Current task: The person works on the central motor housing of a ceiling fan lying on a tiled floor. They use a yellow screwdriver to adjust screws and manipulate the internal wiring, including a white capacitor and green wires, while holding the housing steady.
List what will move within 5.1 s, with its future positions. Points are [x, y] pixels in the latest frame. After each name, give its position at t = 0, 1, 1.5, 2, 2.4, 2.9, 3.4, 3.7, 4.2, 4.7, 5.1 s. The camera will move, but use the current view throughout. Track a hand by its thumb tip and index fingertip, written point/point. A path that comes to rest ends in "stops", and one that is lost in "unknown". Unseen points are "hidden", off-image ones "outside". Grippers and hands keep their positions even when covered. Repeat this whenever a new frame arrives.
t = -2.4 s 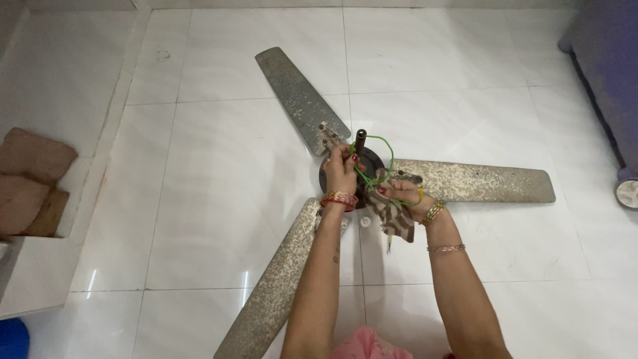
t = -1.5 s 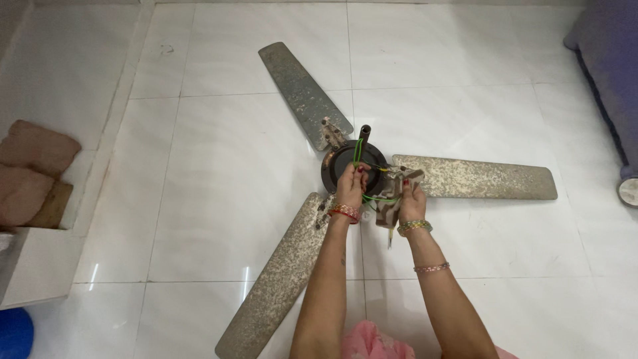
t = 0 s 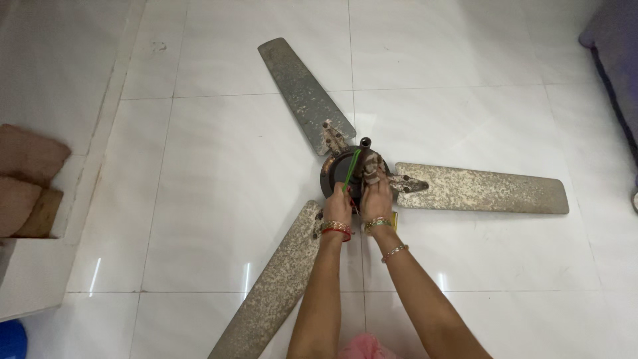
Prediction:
brown striped cloth: [374, 170] [359, 203] [335, 157] [330, 159] [351, 202] [381, 182] [353, 158] [352, 147] [375, 188] [338, 193] [358, 220]
green wires: [351, 170] [351, 168] [344, 167] [344, 171] [339, 163] [343, 166] [346, 170] [344, 170] [346, 168] [348, 175] [339, 170]
left hand: [345, 193]/[345, 189] [351, 201]/[349, 203] [338, 192]/[318, 168] [334, 190]/[329, 175] [330, 188]/[323, 177] [342, 195]/[333, 185] [343, 195]/[337, 193] [342, 194]/[335, 191] [337, 206]/[330, 192] [330, 218]/[317, 200] [323, 215]/[313, 204]
right hand: [368, 186]/[372, 179] [352, 222]/[352, 205] [322, 168]/[343, 148] [332, 192]/[323, 165] [345, 213]/[339, 197] [373, 195]/[375, 174] [364, 167]/[352, 158] [364, 165]/[363, 148] [368, 210]/[371, 189] [336, 205]/[327, 187] [353, 236]/[342, 226]

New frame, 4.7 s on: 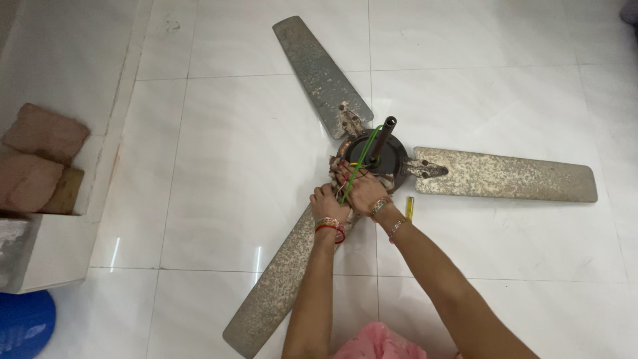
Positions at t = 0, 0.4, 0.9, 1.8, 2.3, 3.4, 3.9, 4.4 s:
brown striped cloth: [351, 177] [371, 205] [356, 209] [385, 189] [384, 188] [394, 163] [366, 130] [396, 172]
green wires: [361, 160] [352, 154] [344, 149] [339, 151] [347, 146] [360, 152] [369, 157] [357, 150]
white cylindrical capacitor: hidden hidden hidden [355, 192] [365, 189] [372, 201] stops
left hand: [342, 203]/[330, 184] [335, 199]/[325, 189] [328, 189]/[324, 186] [343, 181]/[335, 173] [360, 181]/[346, 174] [367, 184]/[348, 162] [375, 184]/[354, 160] [367, 187]/[355, 163]
right hand: [348, 190]/[339, 172] [365, 220]/[354, 211] [340, 232]/[330, 218] [384, 203]/[372, 198] [394, 207]/[388, 196] [386, 171]/[380, 152] [365, 134]/[360, 116] [389, 183]/[384, 162]

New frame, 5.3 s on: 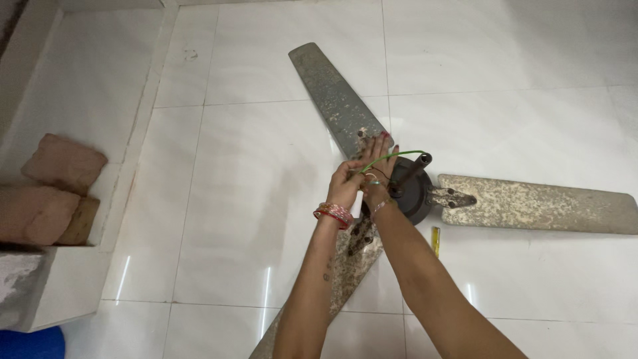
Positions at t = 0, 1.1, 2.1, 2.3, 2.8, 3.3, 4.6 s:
brown striped cloth: [367, 152] [403, 213] [397, 155] [422, 190] [425, 216] [412, 211] [406, 206]
green wires: [387, 158] [377, 153] [396, 175] [398, 176] [411, 192] [423, 169] [409, 180]
white cylindrical capacitor: [357, 203] [377, 213] [381, 218] [379, 219] [381, 221] [373, 226] hidden
left hand: [362, 173]/[365, 163] [362, 188]/[360, 178] [366, 194]/[366, 185] [372, 196]/[363, 189] [373, 225]/[378, 209] [403, 260]/[403, 239] [392, 181]/[395, 175]
right hand: [356, 177]/[370, 143] [396, 231]/[385, 223] [414, 173]/[402, 158] [419, 204]/[406, 186] [434, 220]/[431, 199] [423, 187]/[424, 177] [419, 199]/[419, 190]

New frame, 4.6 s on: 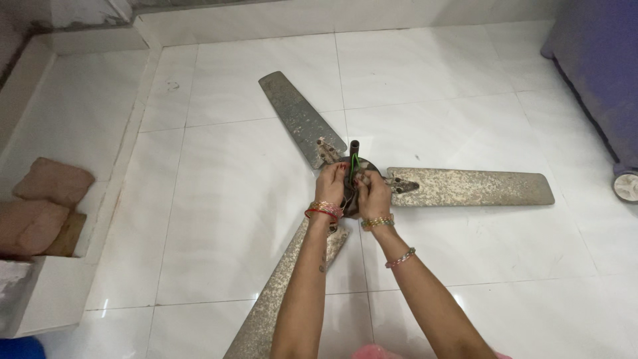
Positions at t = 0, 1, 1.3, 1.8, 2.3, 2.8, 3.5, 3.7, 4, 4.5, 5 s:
brown striped cloth: [354, 187] [379, 230] [370, 199] [354, 218] [359, 207] [388, 203] [353, 194] [353, 204] [363, 197] [369, 204] [358, 247]
green wires: [354, 166] [349, 164] [346, 171] [340, 175] [331, 179] [332, 180] [324, 174] [329, 178] [329, 176] [328, 175] [323, 174]
white cylindrical capacitor: hidden hidden hidden hidden [358, 234] [357, 231] [356, 220] [356, 217] [356, 213] [360, 211] [343, 213]
left hand: [342, 168]/[344, 164] [340, 180]/[346, 190] [338, 203]/[341, 207] [347, 219]/[336, 208] [358, 214]/[363, 219] [363, 221]/[363, 216] [349, 207]/[352, 196] [348, 211]/[349, 201] [350, 210]/[348, 198] [352, 208]/[357, 201] [351, 211]/[348, 206]
right hand: [362, 179]/[362, 172] [388, 223]/[391, 213] [374, 194]/[379, 183] [356, 206]/[355, 204] [366, 189]/[362, 189] [418, 182]/[403, 197] [363, 214]/[363, 193] [360, 224]/[358, 204] [368, 211]/[369, 196] [375, 211]/[367, 202] [357, 231]/[355, 223]

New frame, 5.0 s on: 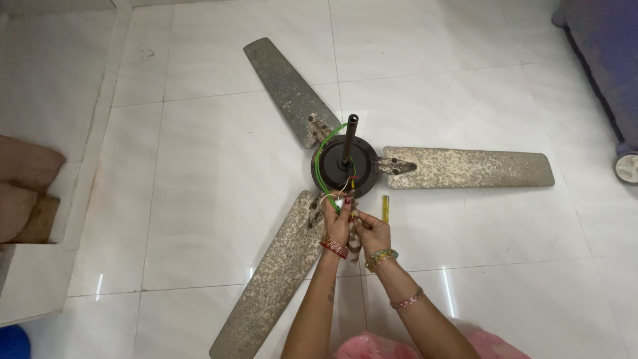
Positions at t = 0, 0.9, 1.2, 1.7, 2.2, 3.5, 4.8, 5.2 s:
brown striped cloth: [355, 237] [354, 196] [346, 199] [367, 180] [360, 161] [355, 192] stops
green wires: [318, 162] [308, 154] [318, 153] [319, 149] [323, 149] [329, 142] [360, 133] [360, 133]
white cylindrical capacitor: [340, 203] [322, 198] [316, 197] [305, 195] [322, 195] [321, 194] [325, 194] [334, 194]
left hand: [348, 200]/[345, 196] [306, 193]/[309, 193] [318, 195]/[319, 192] [314, 186]/[311, 191] [330, 191]/[323, 184] [322, 174]/[314, 167] [322, 176]/[314, 169] [333, 179]/[324, 175]
right hand: [354, 221]/[352, 212] [352, 177]/[357, 178] [350, 190]/[354, 188] [370, 184]/[381, 164] [357, 177]/[352, 155] [326, 202]/[336, 176] [326, 206]/[325, 181] [367, 205]/[353, 196]

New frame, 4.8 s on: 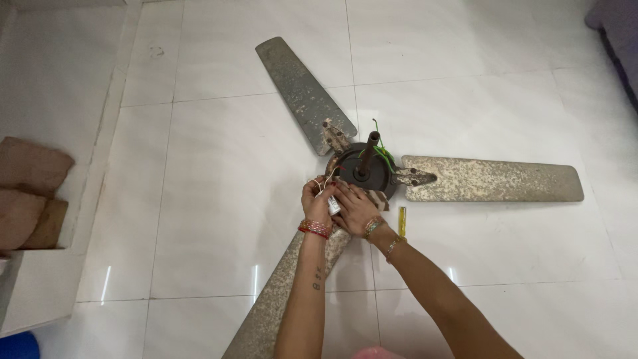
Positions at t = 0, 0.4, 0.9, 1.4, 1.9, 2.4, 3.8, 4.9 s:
brown striped cloth: [367, 201] [367, 201] [388, 184] [374, 186] [352, 147] [390, 178] [399, 181] [349, 246]
white cylindrical capacitor: [333, 205] [343, 205] [347, 198] [350, 201] [350, 202] [348, 202] [346, 201] [327, 198]
left hand: [331, 187]/[322, 179] [342, 189]/[333, 184] [350, 196]/[328, 181] [361, 204]/[341, 179] [363, 205]/[345, 179] [360, 205]/[343, 178] [359, 203]/[342, 177] [331, 205]/[322, 181]
right hand: [334, 218]/[333, 192] [377, 217]/[363, 209] [390, 210]/[385, 189] [378, 184]/[371, 168] [357, 157]/[347, 144] [380, 198]/[384, 178] [403, 189]/[395, 172] [359, 244]/[347, 236]

